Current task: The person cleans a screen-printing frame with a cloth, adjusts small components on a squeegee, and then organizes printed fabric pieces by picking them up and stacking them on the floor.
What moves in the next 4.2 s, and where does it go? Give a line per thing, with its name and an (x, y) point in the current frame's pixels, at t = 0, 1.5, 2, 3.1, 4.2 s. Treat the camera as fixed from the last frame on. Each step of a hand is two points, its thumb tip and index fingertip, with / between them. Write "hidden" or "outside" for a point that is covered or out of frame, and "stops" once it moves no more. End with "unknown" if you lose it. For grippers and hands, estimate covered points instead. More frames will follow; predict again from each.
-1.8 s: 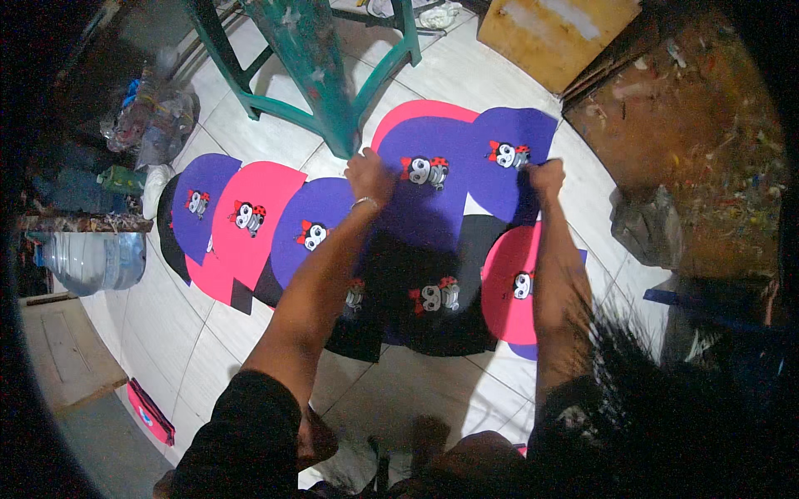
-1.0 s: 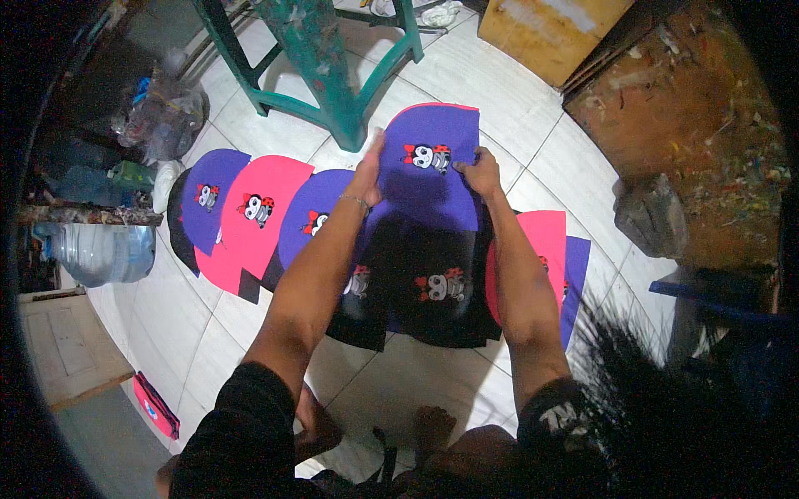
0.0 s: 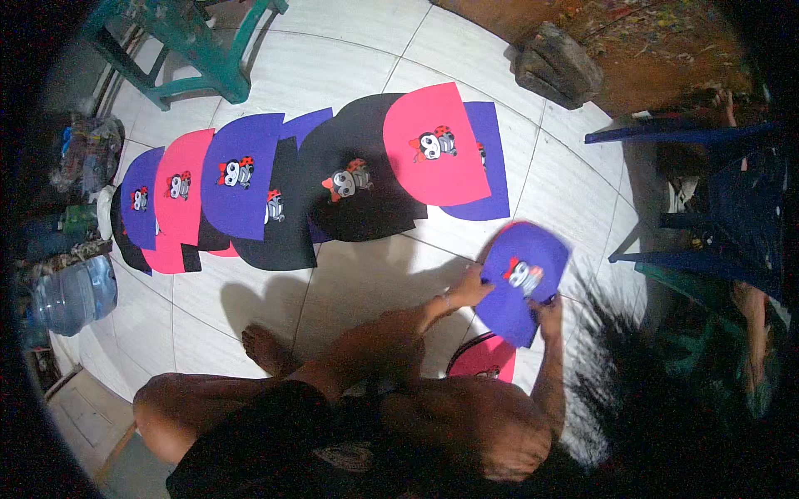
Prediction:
pink printed fabric piece: (434, 145) (504, 130) (392, 167) (425, 198) (420, 210)
black printed fabric piece: (350, 178) (350, 178) (375, 103) (390, 138) (379, 160)
black printed fabric piece: (277, 218) (277, 218) (277, 218) (277, 218) (297, 171)
left hand: (496, 276)/(492, 259) (411, 198)/(397, 161) (344, 167)/(333, 158) (349, 174)/(315, 153) (335, 174)/(330, 170)
right hand: (532, 301)/(544, 283) (530, 99)/(528, 73) (425, 164)/(429, 156) (443, 192)/(443, 175) (437, 208)/(439, 192)

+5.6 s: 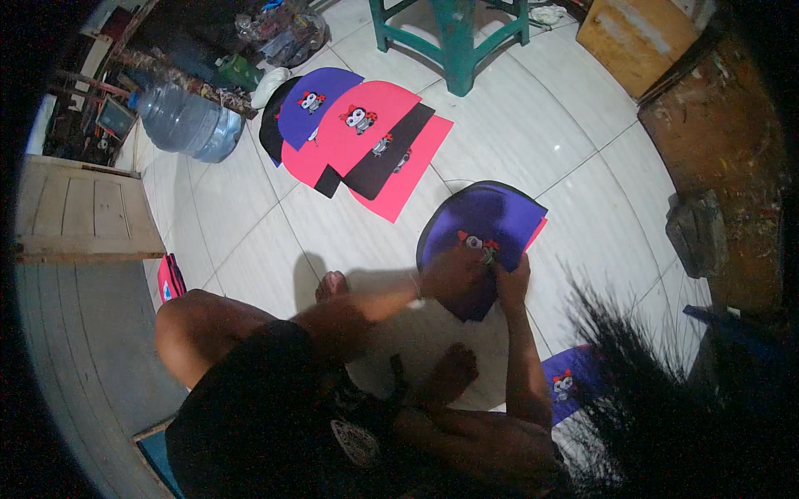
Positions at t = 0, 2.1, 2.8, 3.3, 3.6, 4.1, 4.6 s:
pink printed fabric piece: (361, 121) (447, 205) (414, 197) (427, 214) (426, 215) (437, 199) hidden
pink printed fabric piece: (303, 162) (303, 162) (303, 162) (311, 146) (310, 147) (335, 179) (354, 177)
left hand: (475, 262)/(472, 246) (446, 230)/(444, 223) (359, 178)/(348, 159) (370, 174)/(362, 161) (362, 171)/(357, 156) (395, 210)/(397, 198) (322, 140)/(313, 127)
right hand: (495, 261)/(507, 248) (478, 209)/(479, 206) (428, 200)/(439, 188) (443, 216)/(451, 207) (443, 220)/(453, 207) (423, 214)/(433, 206) (414, 197)/(420, 187)

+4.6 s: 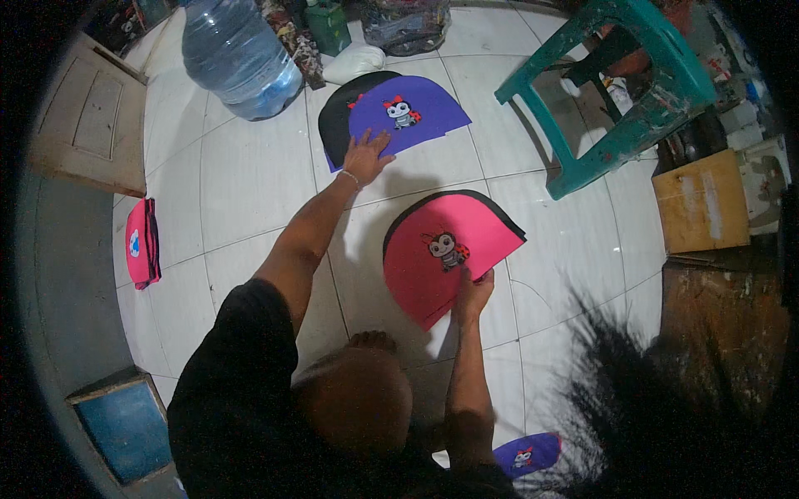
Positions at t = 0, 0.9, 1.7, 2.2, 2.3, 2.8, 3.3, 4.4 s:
pink printed fabric piece: (447, 251) (383, 278) (384, 285) hidden hidden hidden hidden hidden
purple printed fabric piece: (402, 114) (440, 243) (439, 246) (490, 220) (482, 215) hidden hidden hidden
black printed fabric piece: (336, 116) (371, 113) (382, 124) (425, 251) (420, 250) (440, 265) (562, 454) (513, 461)
left hand: (394, 158)/(390, 137) (387, 159)/(378, 133) (390, 156)/(388, 152) (434, 281)/(434, 270) (402, 256)/(397, 244) (383, 265)/(400, 256) (542, 423)/(535, 417) (497, 442)/(506, 433)
right hand: (466, 267)/(476, 261) (452, 259)/(464, 253) (453, 267)/(465, 260) (450, 266)/(459, 256) (444, 264)/(456, 251) (473, 288)/(499, 275) (556, 467)/(575, 456) (514, 467)/(507, 466)

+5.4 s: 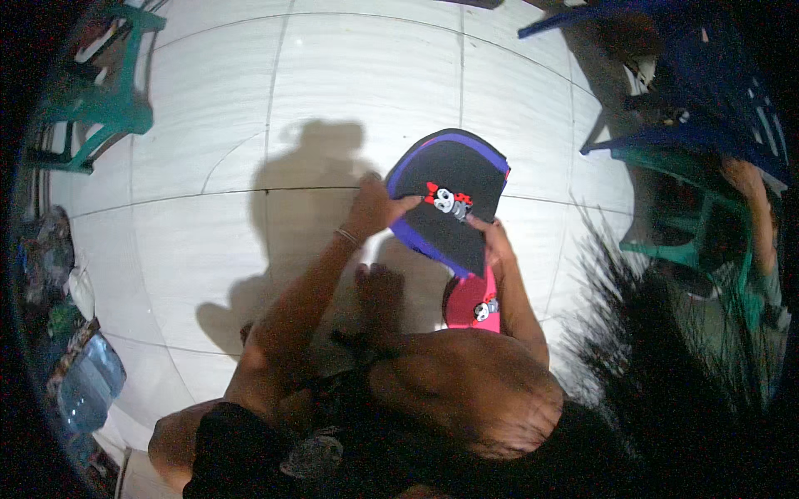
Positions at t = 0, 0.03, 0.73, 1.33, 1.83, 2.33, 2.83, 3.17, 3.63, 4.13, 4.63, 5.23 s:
black printed fabric piece: (448, 202) (442, 203) (352, 153) (309, 157) (300, 194) (305, 194) (294, 198) (296, 147) (276, 165) (275, 152) (275, 140) (273, 123)
left hand: (409, 196)/(380, 186) (400, 193)/(373, 189) (298, 153)/(311, 140) (267, 150)/(269, 141) (290, 230)/(285, 215) (288, 212)/(299, 210) (316, 216)/(309, 206) (293, 184)/(246, 154) (305, 179)/(271, 165) (280, 169)/(268, 155) (238, 177)/(236, 166) (236, 158)/(232, 160)
right hand: (466, 216)/(464, 208) (456, 218)/(454, 210) (390, 150)/(378, 125) (358, 140)/(355, 127) (340, 195)/(353, 195) (350, 201)/(344, 186) (320, 196)/(324, 176) (299, 185)/(294, 157) (235, 146)/(207, 36) (344, 108)/(351, 96) (361, 142)/(356, 130) (335, 130)/(334, 116)

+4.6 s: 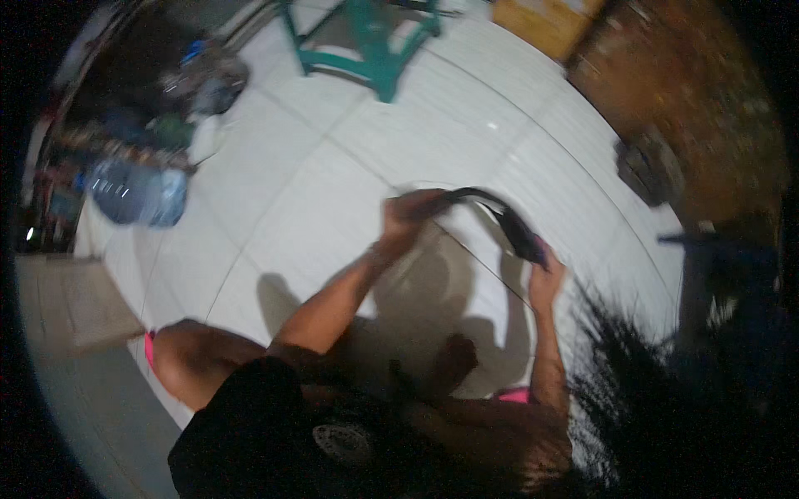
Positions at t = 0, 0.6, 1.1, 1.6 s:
black printed fabric piece: (489, 210) (491, 195) (438, 195) (428, 191)
left hand: (451, 209)/(452, 199) (452, 193)/(445, 189) (410, 182)/(407, 181) (399, 183)/(398, 180)
right hand: (534, 259)/(535, 247) (522, 236)/(526, 225) (552, 381)/(561, 380) (509, 401)/(531, 397)

